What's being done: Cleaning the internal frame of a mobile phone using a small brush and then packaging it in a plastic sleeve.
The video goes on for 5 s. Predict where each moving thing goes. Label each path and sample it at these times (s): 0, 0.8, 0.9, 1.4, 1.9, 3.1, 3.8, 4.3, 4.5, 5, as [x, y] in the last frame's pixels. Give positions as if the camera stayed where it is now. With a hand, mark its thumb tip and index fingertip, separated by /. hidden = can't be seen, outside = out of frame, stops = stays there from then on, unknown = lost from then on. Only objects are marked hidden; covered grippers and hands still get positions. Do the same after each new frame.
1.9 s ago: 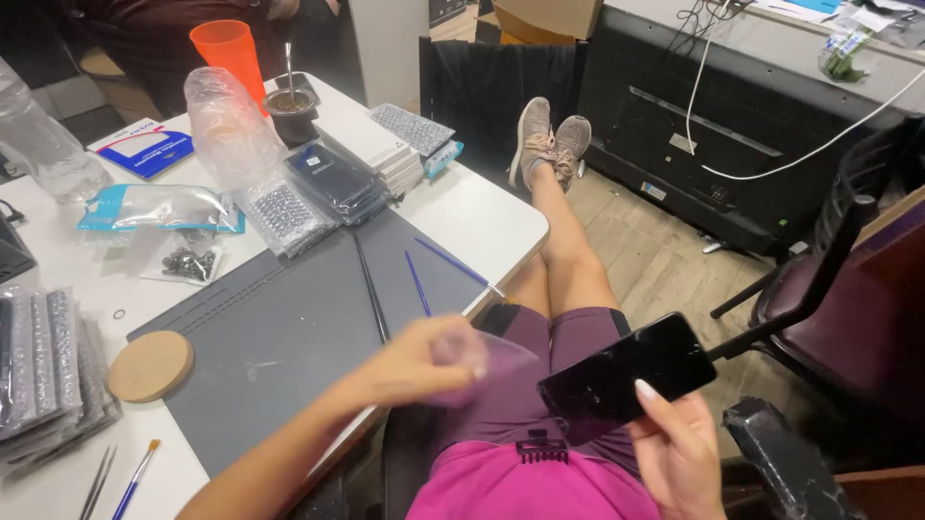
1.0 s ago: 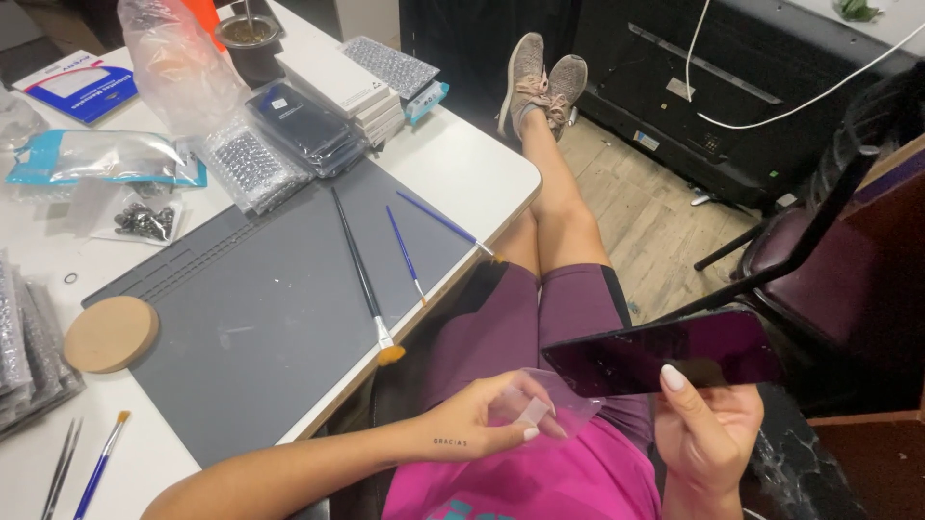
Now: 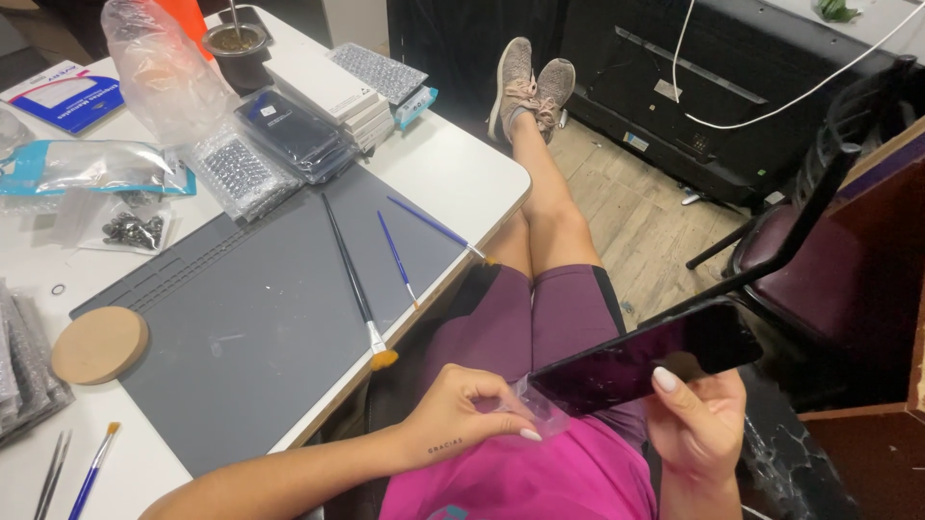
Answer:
black phone screen with white logo: [646, 358] [635, 354] [625, 355] [593, 359] [498, 401] [504, 398] [502, 409] [387, 289] [260, 283] [113, 291]
plain clear plastic sleeve: [526, 416] [526, 422] [526, 423] [528, 401] [486, 408] [501, 400] [506, 396] [382, 281] [256, 278] [110, 289]
round wooden disc: [100, 344] [100, 344] [100, 344] [100, 344] [100, 344] [100, 344] [100, 344] [100, 344] [84, 361] [114, 378]
left hand: [538, 432]/[530, 426] [537, 420]/[538, 420] [538, 420]/[538, 420] [532, 398]/[533, 401] [508, 367]/[516, 354] [503, 358]/[511, 346] [494, 336]/[501, 340] [218, 246]/[149, 216] [137, 302]/[128, 297] [79, 353]/[61, 339]
right hand: [662, 377]/[690, 313] [646, 373]/[656, 337] [638, 374]/[644, 349] [596, 378]/[613, 336] [548, 355]/[541, 331] [552, 368]/[549, 345] [546, 405]/[543, 361] [454, 344]/[455, 356] [340, 312]/[355, 325] [190, 302]/[204, 312]

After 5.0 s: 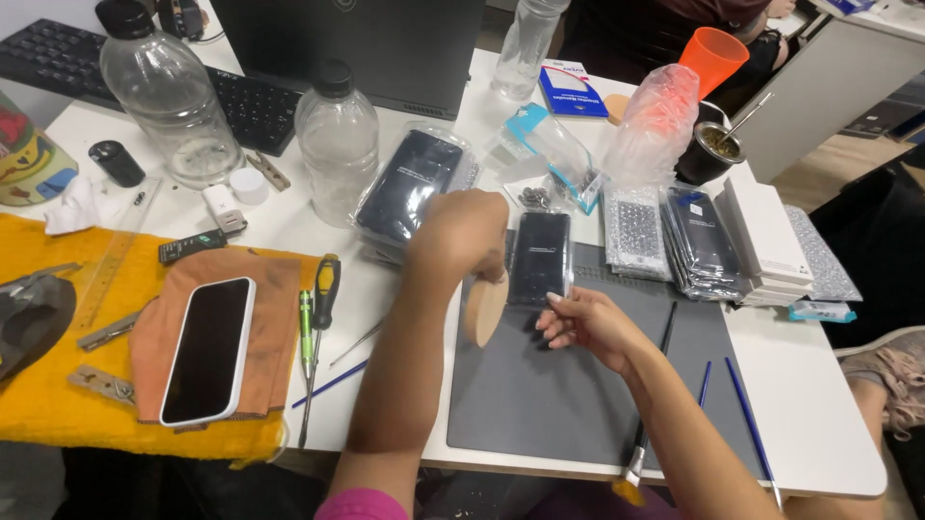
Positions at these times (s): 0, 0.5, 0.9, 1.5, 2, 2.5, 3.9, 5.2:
black phone screen with white logo: [541, 259] [487, 239] [504, 219] [508, 245] [511, 264] [498, 255] stops
plain clear plastic sleeve: [541, 256] [487, 237] [505, 215] [508, 243] [510, 264] [498, 252] stops
round wooden disc: [486, 306] [463, 300] [501, 332] [502, 331] [502, 331] [508, 345] [419, 366] [419, 366]
black phone screen with silver inner frame: [704, 237] [704, 237] [704, 237] [692, 219] [694, 227] [724, 238] outside outside
clear plastic sleeve with white label and blue tab: [702, 234] [702, 234] [702, 234] [693, 216] [694, 223] [729, 235] outside outside
left hand: [487, 274]/[487, 256] [452, 264]/[459, 258] [504, 294]/[504, 285] [504, 264]/[500, 220] [508, 255]/[505, 216] [562, 327]/[557, 285] outside [612, 519]/[705, 497]
right hand: [549, 297]/[545, 308] [495, 282]/[498, 297] [523, 289]/[519, 298] [673, 257]/[715, 234] [689, 265]/[708, 261] [744, 289]/[755, 285] outside outside

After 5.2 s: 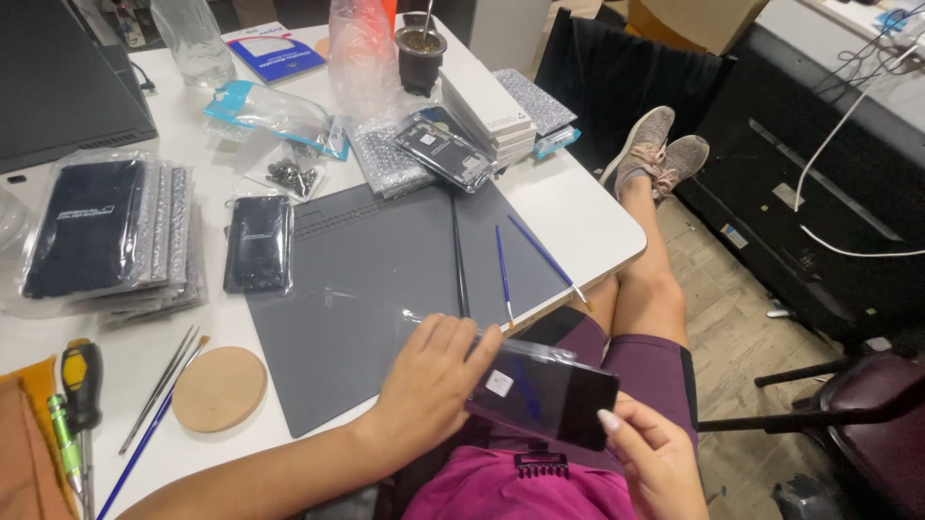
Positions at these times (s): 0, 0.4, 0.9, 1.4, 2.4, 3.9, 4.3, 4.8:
black phone screen with silver inner frame: [546, 393] [626, 358] [493, 450] [485, 417] [492, 420] [483, 386] [485, 379] [483, 377]
clear plastic sleeve with white label and blue tab: [499, 371] [381, 290] [364, 297] stops
longer blue paintbrush: [549, 263] [549, 263] [549, 263] [549, 263] [549, 263] [543, 406] [569, 396] [564, 405]
left hand: [454, 393]/[496, 330] [429, 346]/[373, 250] [503, 417]/[549, 480] [503, 376]/[533, 435] [508, 408]/[542, 436] [463, 337]/[533, 372] [463, 330]/[537, 366] [464, 318]/[541, 363]
right hand: [606, 419]/[598, 419] [710, 395]/[693, 400] [548, 393]/[529, 406] [515, 276]/[531, 285] [510, 290]/[519, 295] [520, 406]/[531, 419] [551, 389]/[568, 416] [543, 405]/[555, 429]

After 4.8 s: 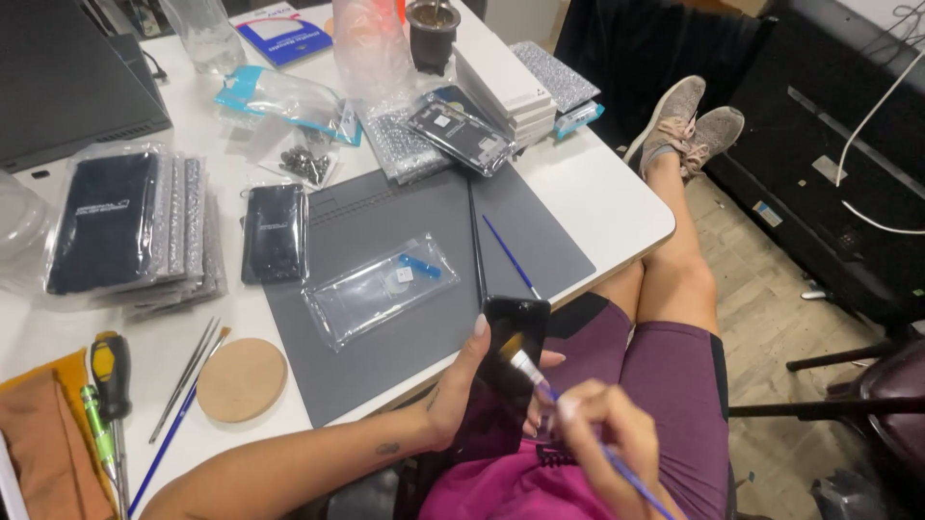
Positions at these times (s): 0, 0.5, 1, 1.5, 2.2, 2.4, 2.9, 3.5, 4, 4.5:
black phone screen with silver inner frame: [502, 377] [497, 366] [476, 343] [451, 321] [455, 327] [458, 331] [466, 337] [479, 350] [486, 358] [488, 347]
longer blue paintbrush: [593, 438] [586, 440] [580, 445] [547, 470] [542, 459] [559, 438] [553, 417] [524, 431] [609, 261] [613, 235]
left hand: [479, 317]/[563, 361] [467, 308]/[558, 349] [440, 293]/[535, 320] [400, 276]/[498, 290] [410, 284]/[498, 299] [415, 288]/[503, 303] [428, 297]/[511, 312] [448, 304]/[526, 327] [453, 310]/[544, 335] [485, 335]/[533, 336]
right hand: [566, 410]/[579, 435] [562, 415]/[583, 440] [560, 412]/[575, 445] [539, 445]/[555, 480] [533, 432]/[552, 468] [545, 403]/[558, 435] [539, 367]/[555, 404] [520, 384]/[543, 418] [589, 229]/[597, 243] [521, 290]/[538, 286]

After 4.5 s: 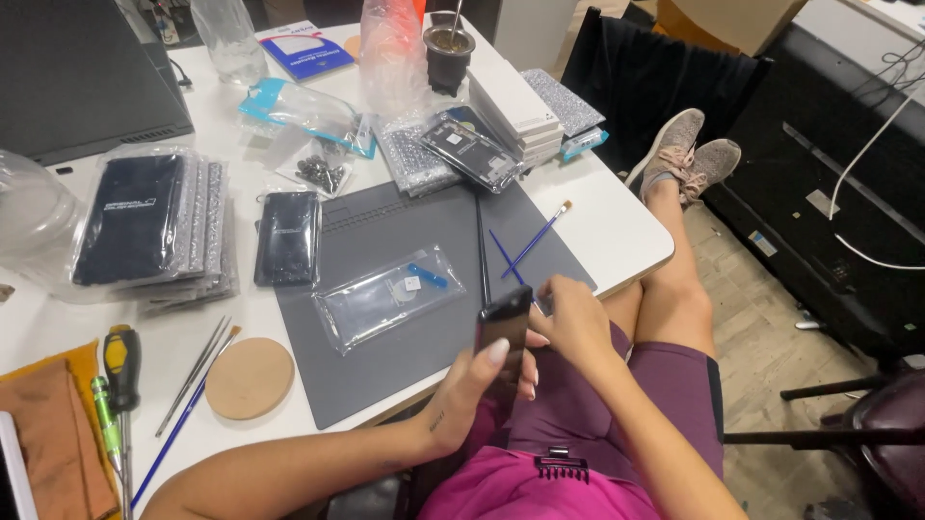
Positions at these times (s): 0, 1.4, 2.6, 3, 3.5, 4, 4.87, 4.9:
black phone screen with silver inner frame: [500, 354] [573, 401] [641, 437] [595, 435] stops
shorter blue paintbrush: [517, 276] outside [733, 470] [664, 462] [674, 456] [663, 437] [608, 466] [607, 465]
left hand: [500, 342]/[543, 346] [619, 465]/[635, 360] [636, 439]/[675, 412] [558, 353]/[643, 367] [557, 349]/[645, 368] [556, 352]/[644, 374] [569, 351]/[658, 384] [571, 351]/[659, 386]
right hand: [528, 303]/[544, 301] outside [664, 439]/[660, 407] [646, 462]/[678, 482] [670, 458]/[678, 468] [679, 478]/[664, 458] [626, 507]/[627, 475] [627, 508]/[628, 476]

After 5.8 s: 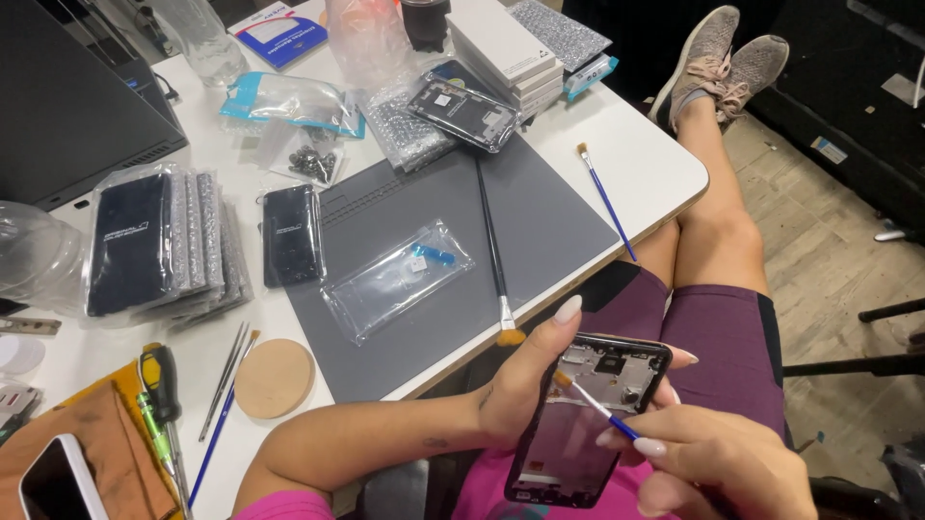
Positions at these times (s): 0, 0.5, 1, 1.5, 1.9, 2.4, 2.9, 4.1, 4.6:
black phone screen with silver inner frame: [585, 422] [581, 415] [576, 404] [567, 389] [562, 380] [561, 378] [559, 361] [533, 360] [530, 371]
shorter blue paintbrush: [632, 435] [607, 467] [594, 495] [585, 505] [594, 489] [589, 511] outside [610, 451] [601, 461]
left hand: [576, 300]/[633, 415] [578, 297]/[674, 351] [569, 285]/[658, 334] [556, 281]/[635, 308] [549, 280]/[620, 294] [553, 276]/[624, 295] [522, 253]/[619, 275] [460, 356]/[577, 280] [469, 375]/[586, 293]
right hand: [652, 458]/[658, 469] [620, 499]/[607, 484] outside/[610, 515] [587, 515]/outside outside/[615, 504] outside/[606, 519] outside [617, 466]/[616, 473] [601, 473]/[600, 477]

